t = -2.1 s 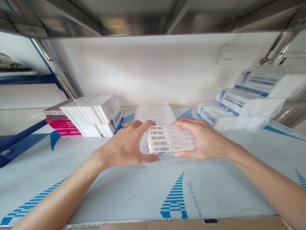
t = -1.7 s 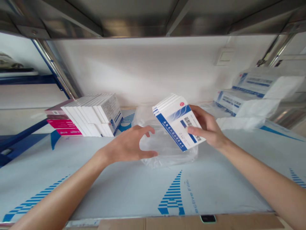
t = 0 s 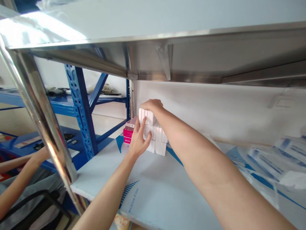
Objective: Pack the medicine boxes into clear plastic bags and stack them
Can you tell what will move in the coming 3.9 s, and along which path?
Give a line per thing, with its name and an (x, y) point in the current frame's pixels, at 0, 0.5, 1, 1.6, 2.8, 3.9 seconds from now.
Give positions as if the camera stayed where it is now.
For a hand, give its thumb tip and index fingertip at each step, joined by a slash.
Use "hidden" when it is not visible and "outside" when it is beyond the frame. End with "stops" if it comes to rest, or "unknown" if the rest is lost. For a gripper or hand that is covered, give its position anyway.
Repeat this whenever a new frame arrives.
clear plastic bag: (239, 176) (239, 176) (239, 176) (277, 212) (291, 201) (279, 203)
left hand: (150, 132)/(146, 117) (150, 132)/(148, 118) (192, 167)/(196, 160) (242, 163)/(224, 144) (238, 179)/(239, 180) (229, 174)/(226, 176)

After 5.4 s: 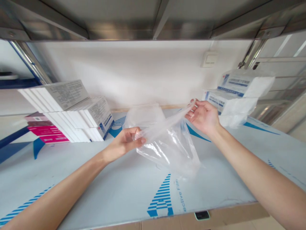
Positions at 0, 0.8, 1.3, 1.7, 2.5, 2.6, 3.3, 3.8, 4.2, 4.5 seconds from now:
clear plastic bag: (168, 141) (159, 132) (157, 127) (157, 129) (154, 117) (155, 117) (150, 120) (149, 135) (150, 137) (152, 141)
left hand: (148, 140)/(137, 143) (143, 128)/(131, 110) (145, 129)/(136, 111) (146, 138)/(151, 128) (126, 126)/(135, 123) (125, 125)/(132, 123) (124, 114)/(128, 113) (131, 119)/(129, 112) (138, 127)/(135, 111) (139, 129)/(135, 108)
right hand: (195, 104)/(196, 103) (181, 110)/(187, 108) (163, 133)/(164, 135) (160, 129)/(161, 131) (182, 113)/(182, 107) (184, 110)/(185, 105) (184, 133)/(180, 127) (177, 111)/(172, 105) (170, 121)/(168, 105) (168, 129)/(165, 109)

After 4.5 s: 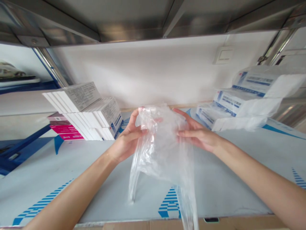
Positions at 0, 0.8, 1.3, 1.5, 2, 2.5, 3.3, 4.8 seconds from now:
clear plastic bag: (163, 144) (157, 113) (152, 115) (152, 120) (151, 120) (154, 118) stops
bundle of white and blue medicine boxes: (266, 82) (266, 82) (266, 82) (266, 82) (266, 82) (266, 82) (266, 79) (167, 139)
clear plastic bag: (269, 81) (269, 81) (269, 81) (269, 81) (269, 81) (269, 81) (267, 78) (166, 138)
left hand: (150, 131)/(145, 109) (142, 106)/(141, 100) (142, 111)/(144, 108) (148, 108)/(149, 104) (150, 115)/(145, 110) unknown
right hand: (179, 132)/(174, 110) (174, 98)/(174, 95) (163, 107)/(163, 98) (153, 109)/(156, 104) (152, 116)/(155, 110) (159, 112)/(158, 107) (268, 82)/(281, 66) (182, 152)/(175, 127)

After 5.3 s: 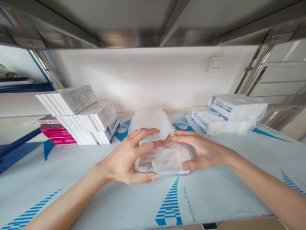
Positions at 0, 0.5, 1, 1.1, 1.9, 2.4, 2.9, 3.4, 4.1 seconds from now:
bundle of white and blue medicine boxes: (165, 158) (167, 159) (167, 159) (167, 159) (167, 159) (167, 159) (166, 156) (170, 153) (156, 111)
clear plastic bag: (166, 157) (171, 156) (165, 154) (165, 155) (165, 157) (161, 164) (162, 169) (158, 167) (168, 159)
left hand: (159, 174)/(166, 144) (168, 161)/(173, 155) (155, 147)/(159, 146) (156, 144)/(155, 149) (153, 158)/(146, 164) (145, 167)/(146, 157) (153, 171)/(151, 146) (156, 171)/(156, 137) (139, 148)/(146, 138)
right hand: (178, 170)/(164, 144) (177, 150)/(166, 142) (184, 146)/(182, 148) (186, 145)/(189, 145) (181, 153)/(185, 158) (180, 165)/(180, 170) (185, 174)/(176, 149) (176, 167)/(169, 141) (158, 94)/(154, 101)

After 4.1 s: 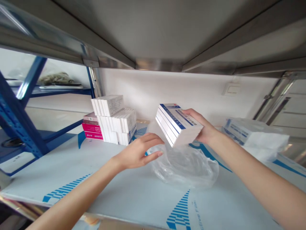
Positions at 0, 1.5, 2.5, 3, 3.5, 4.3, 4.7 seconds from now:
bundle of white and blue medicine boxes: (178, 125) (121, 106) (125, 108) stops
clear plastic bag: (184, 166) (184, 166) (193, 170) (201, 202) (200, 205) (194, 171) (185, 167)
left hand: (161, 152)/(166, 145) (109, 109)/(109, 99) (179, 142)/(176, 133) (176, 154)/(176, 147) (165, 141)/(168, 145) (168, 142)/(165, 144) (168, 147)/(160, 150)
right hand: (180, 111)/(175, 116) (122, 93)/(125, 96) (185, 156)/(178, 130) (194, 144)/(191, 139) (184, 167)/(184, 166) (202, 135)/(202, 137) (211, 138)/(210, 139)

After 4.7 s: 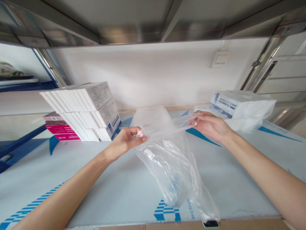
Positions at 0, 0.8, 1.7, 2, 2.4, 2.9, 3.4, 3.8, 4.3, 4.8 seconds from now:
clear plastic bag: (172, 153) (167, 154) (158, 140) (167, 138) (163, 136) (166, 133) (160, 137) (157, 124) (155, 129) (162, 150)
left hand: (149, 136)/(141, 141) (145, 135)/(131, 139) (138, 121)/(134, 118) (149, 138)/(141, 116) (150, 139)/(145, 129) (157, 142)/(149, 124) (140, 128)/(137, 126) (130, 128)/(130, 119) (121, 120)/(124, 124) (141, 131)/(136, 120)
right hand: (197, 117)/(197, 118) (200, 117)/(204, 121) (199, 118)/(199, 114) (199, 111)/(202, 108) (178, 141)/(175, 139) (174, 139)/(172, 137) (178, 151)/(171, 143) (199, 124)/(200, 127) (186, 121)/(186, 125) (180, 135)/(174, 111)

